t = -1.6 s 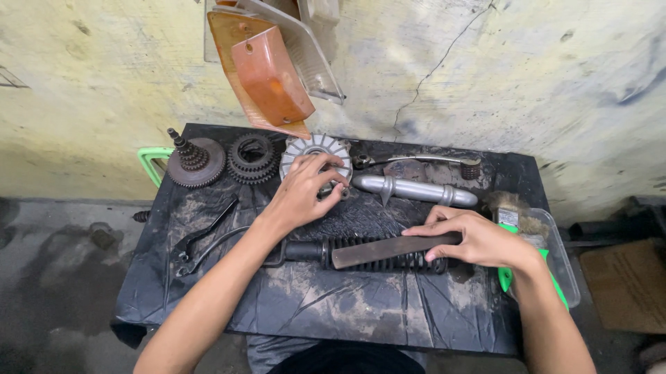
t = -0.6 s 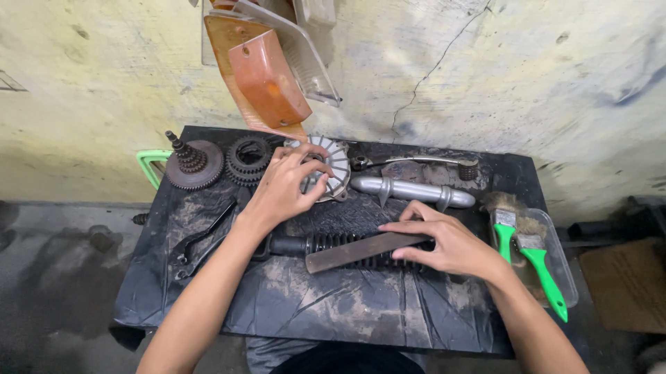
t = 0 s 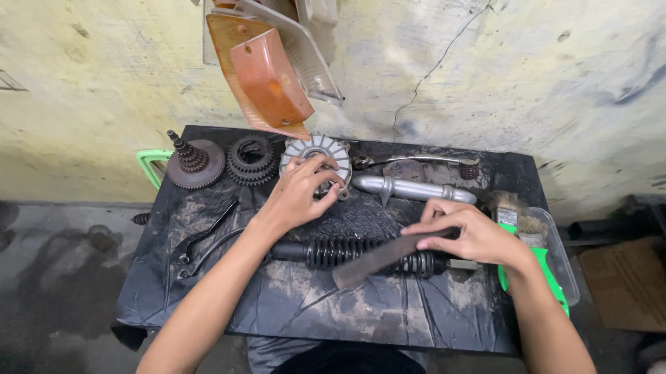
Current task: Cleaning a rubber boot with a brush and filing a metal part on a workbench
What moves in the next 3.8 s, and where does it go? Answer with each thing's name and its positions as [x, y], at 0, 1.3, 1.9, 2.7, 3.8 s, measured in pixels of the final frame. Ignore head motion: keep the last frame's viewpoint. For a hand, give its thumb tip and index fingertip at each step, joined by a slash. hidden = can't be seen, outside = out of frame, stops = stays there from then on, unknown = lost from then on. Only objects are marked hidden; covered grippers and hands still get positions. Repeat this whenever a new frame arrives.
flat metal file: [393, 252] [385, 238] [389, 243] [389, 235] [397, 237]
left hand: [339, 188]/[336, 186] [330, 179]/[328, 177] [336, 190]/[336, 181] [333, 194]/[336, 184] [327, 198]/[337, 184]
right hand: [417, 246]/[402, 229] [413, 240]/[407, 213] [415, 248]/[413, 228] [421, 268]/[416, 214] [429, 257]/[427, 229]

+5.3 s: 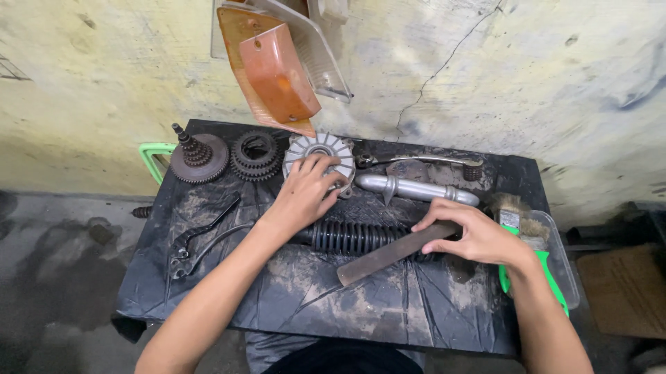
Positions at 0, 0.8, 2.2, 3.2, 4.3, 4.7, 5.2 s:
flat metal file: [398, 250] [394, 241] [395, 238] [396, 240] [400, 234] [388, 238] [391, 231]
left hand: [337, 192]/[341, 183] [339, 192]/[333, 192] [338, 187]/[337, 186] [343, 206]/[337, 195] [338, 200]/[335, 192] [335, 184]/[330, 178] [312, 170]/[312, 161]
right hand: [420, 252]/[417, 230] [417, 245]/[413, 225] [419, 245]/[415, 225] [421, 246]/[416, 226] [430, 269]/[427, 228] [418, 242]/[411, 218] [421, 239]/[415, 217]

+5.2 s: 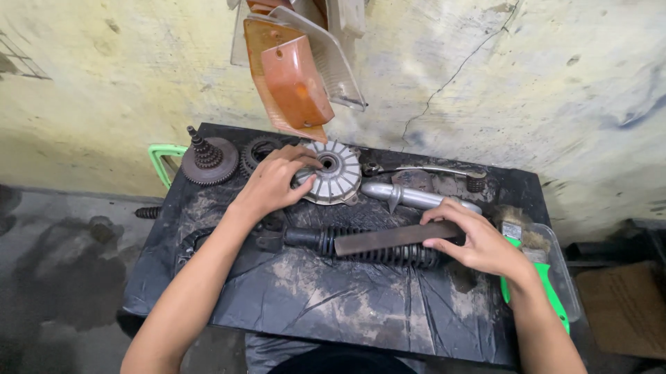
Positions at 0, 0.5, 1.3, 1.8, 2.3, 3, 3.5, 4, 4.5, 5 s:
right hand: [426, 246]/[420, 224] [423, 243]/[418, 222] [433, 239]/[429, 218] [438, 242]/[433, 221] [427, 242]/[421, 220] [429, 259]/[425, 236] [429, 247]/[425, 226] [429, 249]/[424, 228] [428, 246]/[424, 224] [427, 256]/[424, 235]

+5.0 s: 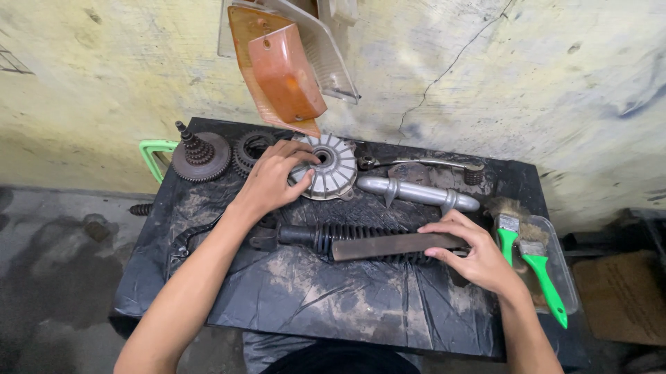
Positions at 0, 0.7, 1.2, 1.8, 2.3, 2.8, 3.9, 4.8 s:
flat metal file: [398, 245] [392, 223] [391, 221] [394, 223] [395, 248] [396, 230] [396, 222] [396, 240]
right hand: [426, 252]/[422, 230] [423, 244]/[421, 218] [422, 232]/[415, 207] [435, 236]/[426, 215] [445, 225]/[432, 223] [446, 219]/[434, 215] [449, 214]/[437, 209] [444, 215]/[432, 213]

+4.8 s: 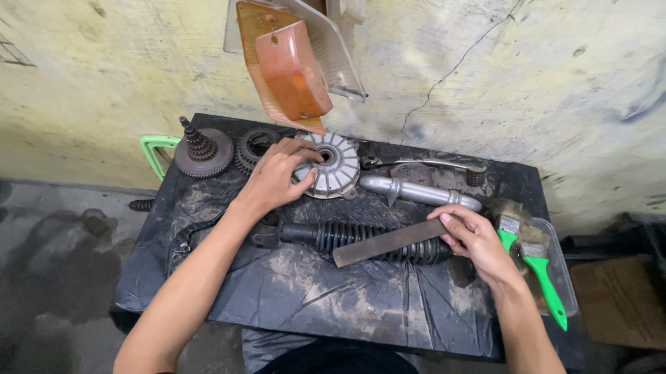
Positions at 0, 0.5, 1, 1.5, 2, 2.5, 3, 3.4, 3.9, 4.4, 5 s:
flat metal file: [396, 240] [397, 240] [397, 231] [392, 231] [396, 235] [395, 227] [394, 240] [395, 227] [396, 225] [396, 224] [396, 219]

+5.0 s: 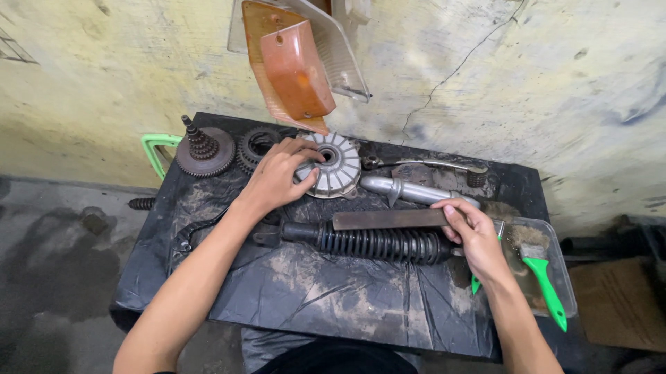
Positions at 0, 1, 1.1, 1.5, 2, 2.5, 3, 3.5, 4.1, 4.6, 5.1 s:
flat metal file: [396, 219] [398, 216] [398, 216] [396, 230] [398, 241] [397, 235] [396, 227] stops
left hand: [320, 170]/[323, 161] [319, 170]/[321, 162] [319, 171]/[321, 161] [319, 172]/[320, 162] [318, 171]/[320, 161] [318, 171]/[321, 161] [330, 194]/[326, 188] [321, 173]/[317, 171] [319, 174]/[311, 176] [317, 179]/[313, 176] [299, 187]/[301, 181]

